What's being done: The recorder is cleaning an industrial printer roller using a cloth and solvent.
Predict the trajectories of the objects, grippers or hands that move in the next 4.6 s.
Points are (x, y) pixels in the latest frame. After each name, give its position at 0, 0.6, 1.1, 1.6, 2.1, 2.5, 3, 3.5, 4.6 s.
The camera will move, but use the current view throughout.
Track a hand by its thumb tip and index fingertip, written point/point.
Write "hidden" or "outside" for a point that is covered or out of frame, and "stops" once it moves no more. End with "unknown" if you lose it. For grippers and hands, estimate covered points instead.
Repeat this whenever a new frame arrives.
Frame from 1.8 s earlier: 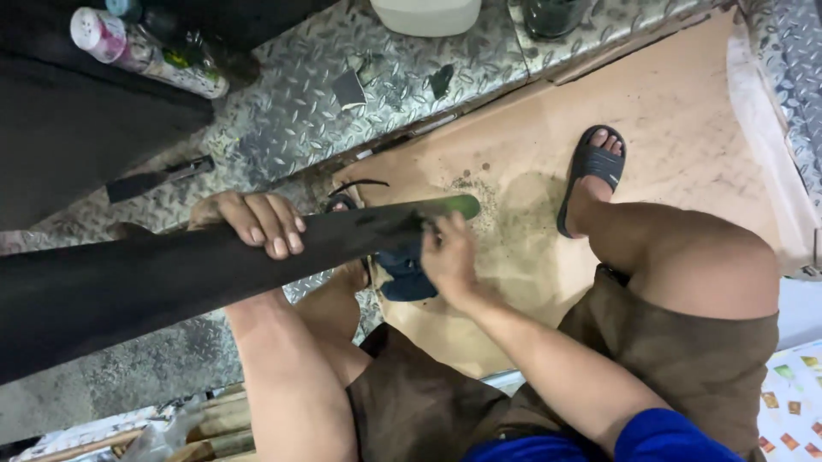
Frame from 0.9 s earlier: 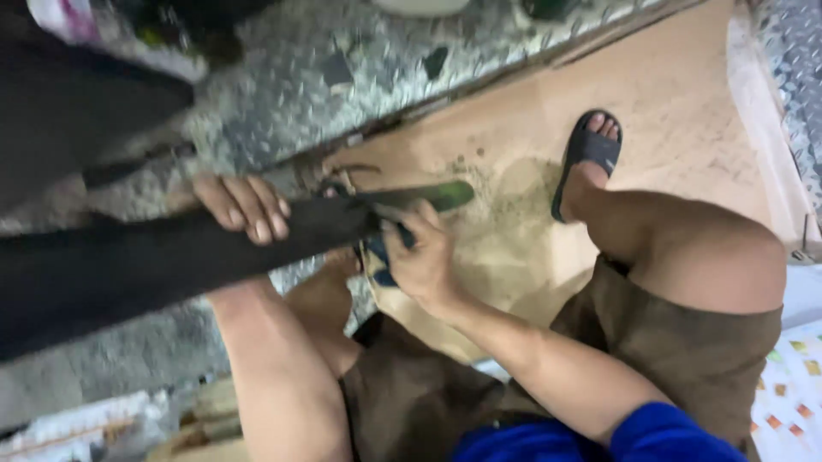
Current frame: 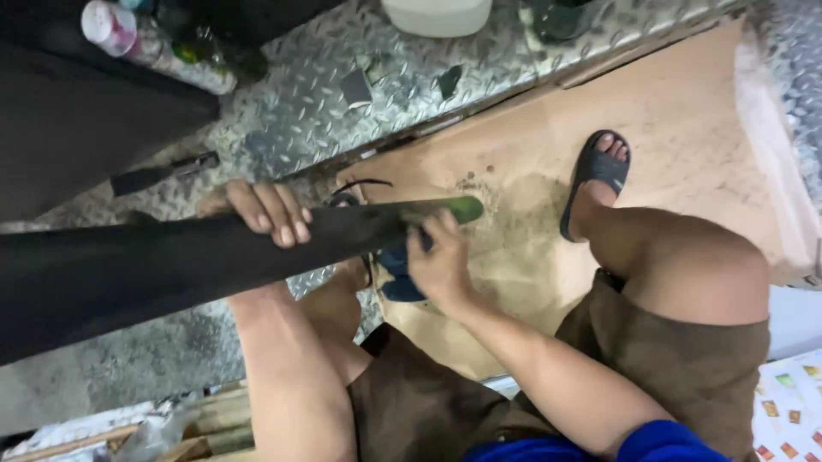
long black roller with green tip: (234, 257) (236, 265) (234, 260) (232, 285) (229, 285) (239, 285) (249, 275) (245, 280) (258, 295)
small dark scrubbing pad: (415, 226) (385, 228) (362, 226) (421, 215) (435, 203) (436, 199) (413, 210) (426, 209) (394, 225)
left hand: (203, 196)/(257, 230) (204, 207)/(265, 235) (177, 212)/(268, 250) (179, 223)/(275, 265) (163, 228)/(277, 273) (168, 233)/(281, 274) (195, 225)/(282, 262) (192, 228)/(277, 268) (226, 254)/(315, 288)
right hand: (414, 229)/(416, 222) (408, 232)/(406, 220) (385, 238)/(379, 222) (416, 217)/(404, 204) (427, 208)/(415, 198) (431, 204)/(419, 196) (426, 214)/(412, 202) (426, 206)/(414, 196) (402, 230)/(381, 217)

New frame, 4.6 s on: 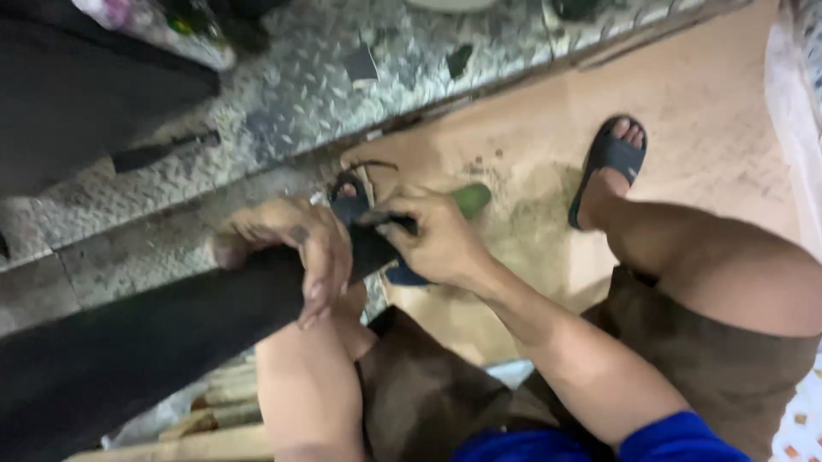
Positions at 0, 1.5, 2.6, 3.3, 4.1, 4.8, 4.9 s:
long black roller with green tip: (244, 303) (227, 203) (221, 194) (218, 196) (234, 197) (225, 214) (230, 208)
small dark scrubbing pad: (392, 223) (467, 167) outside outside (448, 169) (382, 204) (358, 203)
left hand: (210, 261)/(304, 296) (106, 288)/(199, 164) (92, 261)/(174, 158) (87, 259)/(177, 160) (65, 271)/(158, 158) (57, 292)/(140, 177) (63, 290)/(140, 180)
right hand: (400, 228)/(378, 214) (458, 168)/(452, 151) outside (618, 4)/outside (444, 179)/(443, 152) (404, 208)/(396, 199) (390, 219)/(377, 204)

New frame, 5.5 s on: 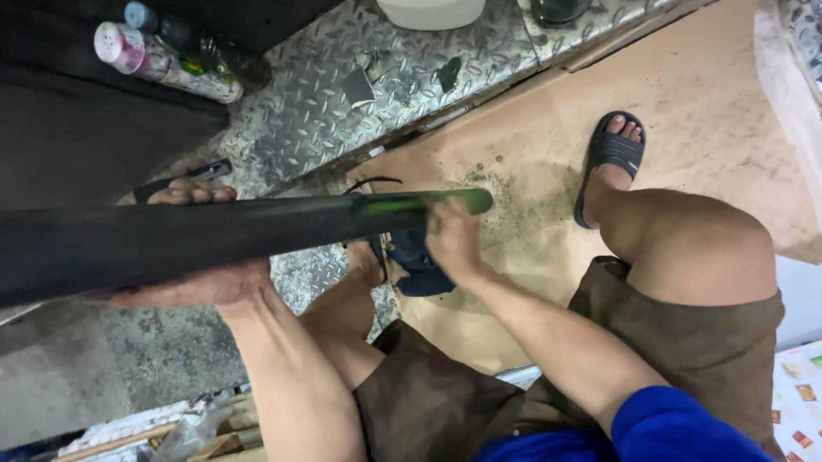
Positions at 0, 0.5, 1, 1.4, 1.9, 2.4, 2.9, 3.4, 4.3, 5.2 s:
long black roller with green tip: (242, 230) (245, 233) (232, 237) (221, 244) (225, 240) (226, 238) (230, 241) (238, 246) (223, 246) (221, 232)
small dark scrubbing pad: (430, 213) (404, 215) (432, 207) (429, 204) (372, 221) (390, 214) (434, 205) (402, 212) (365, 220) (420, 202)
left hand: (101, 317)/(164, 206) (106, 313)/(173, 218) (92, 324)/(132, 213) (86, 333)/(157, 225) (87, 329)/(156, 217) (86, 324)/(163, 216) (104, 330)/(172, 217) (111, 332)/(189, 226) (103, 334)/(170, 220) (81, 317)/(133, 206)
right hand: (431, 218)/(421, 204) (422, 228)/(415, 219) (431, 220)/(421, 209) (431, 217)/(419, 204) (405, 229)/(388, 212) (408, 222)/(392, 210) (435, 214)/(421, 200) (419, 224)/(412, 216) (395, 232)/(378, 215) (426, 217)/(412, 199)

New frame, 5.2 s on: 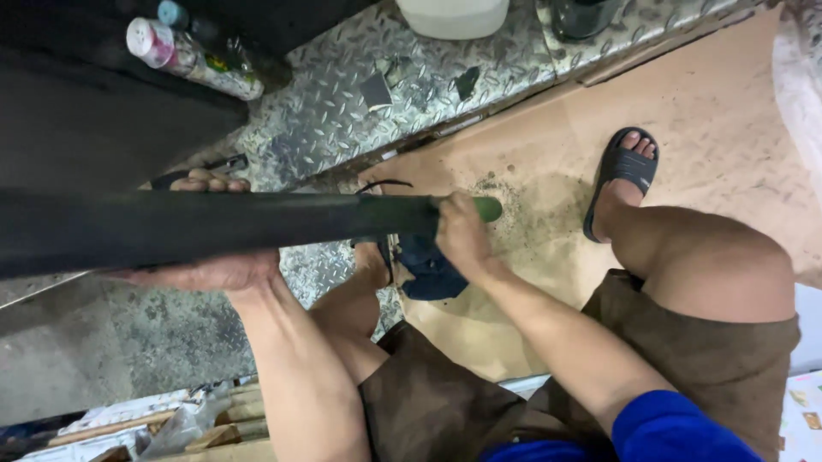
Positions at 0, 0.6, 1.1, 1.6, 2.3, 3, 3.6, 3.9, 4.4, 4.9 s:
small dark scrubbing pad: (437, 205) (371, 208) (405, 213) (429, 202) (426, 207) (380, 211) (460, 213) (425, 215) (450, 210) (448, 205)
left hand: (114, 293)/(168, 192) (127, 299)/(210, 204) (112, 300)/(209, 208) (117, 303)/(202, 196) (128, 294)/(203, 195) (118, 289)/(179, 183) (120, 295)/(165, 188) (114, 288)/(166, 191) (113, 278)/(163, 185) (120, 287)/(162, 185)
right hand: (441, 220)/(429, 202) (403, 225)/(385, 207) (414, 223)/(406, 216) (432, 219)/(418, 199) (428, 217)/(414, 198) (405, 226)/(393, 213) (455, 223)/(452, 212) (438, 227)/(433, 219) (445, 220)/(439, 215) (445, 216)/(435, 199)

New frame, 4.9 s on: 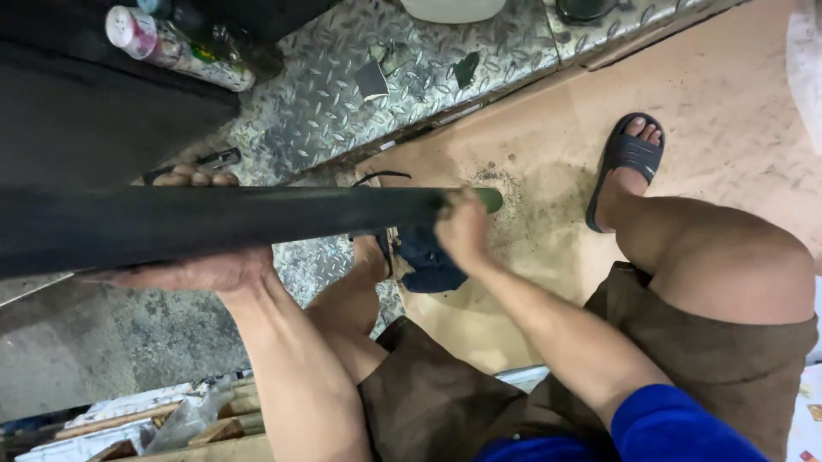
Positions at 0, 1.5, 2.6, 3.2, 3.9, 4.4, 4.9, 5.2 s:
long black roller with green tip: (247, 217) (248, 232) (242, 239) (244, 232) (246, 232) (250, 238) (246, 243) (231, 246)
small dark scrubbing pad: (444, 201) (400, 203) (346, 220) (419, 200) (377, 208) (331, 236) (332, 222) (310, 215)
left hand: (105, 295)/(146, 188) (125, 281)/(210, 198) (117, 302)/(207, 213) (121, 293)/(208, 203) (129, 288)/(212, 206) (152, 283)/(220, 209) (138, 288)/(218, 214) (130, 307)/(211, 222)
right hand: (442, 212)/(431, 195) (417, 214)/(398, 197) (375, 237)/(356, 216) (430, 211)/(417, 196) (398, 220)/(387, 207) (364, 246)/(340, 226) (361, 234)/(339, 217) (350, 231)/(329, 211)

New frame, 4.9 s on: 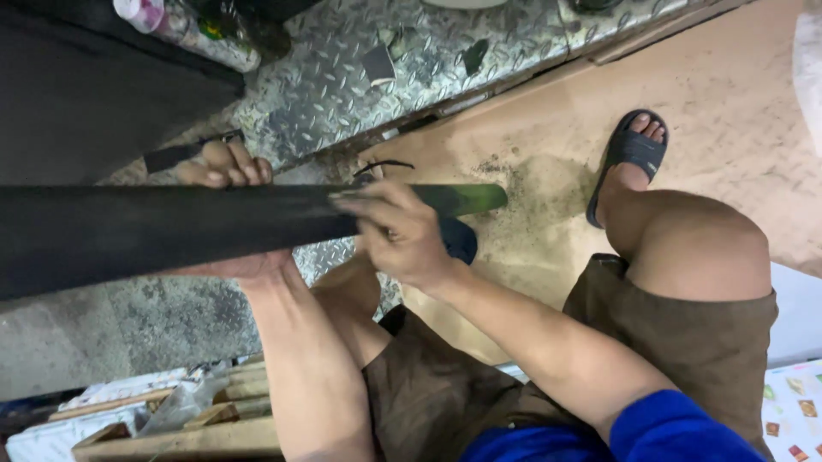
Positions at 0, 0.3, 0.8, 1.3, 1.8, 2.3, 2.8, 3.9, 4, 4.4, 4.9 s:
long black roller with green tip: (250, 219) (236, 221) (211, 246) (201, 242) (210, 243) (217, 239) (228, 239) (216, 233) (211, 238) (238, 235) (243, 210)
small dark scrubbing pad: (338, 201) (315, 194) (290, 225) (326, 230) (387, 217) (394, 215) (348, 209) (351, 221) (409, 209) (419, 206) (433, 200)
left hand: (141, 260)/(223, 188) (133, 279)/(216, 197) (126, 298)/(207, 215) (115, 299)/(197, 212) (119, 308)/(206, 216) (123, 297)/(213, 207) (133, 295)/(219, 207) (121, 289)/(211, 199) (124, 292)/(215, 207) (143, 283)/(223, 206) (124, 270)/(214, 195)
right hand: (367, 215)/(345, 197) (355, 212)/(334, 190) (331, 239)/(307, 217) (357, 239)/(334, 219) (394, 229)/(379, 216) (389, 232)/(371, 208) (363, 225)/(338, 202) (380, 231)/(363, 214) (406, 219)/(392, 204) (429, 219)/(418, 204) (435, 213)/(431, 206)

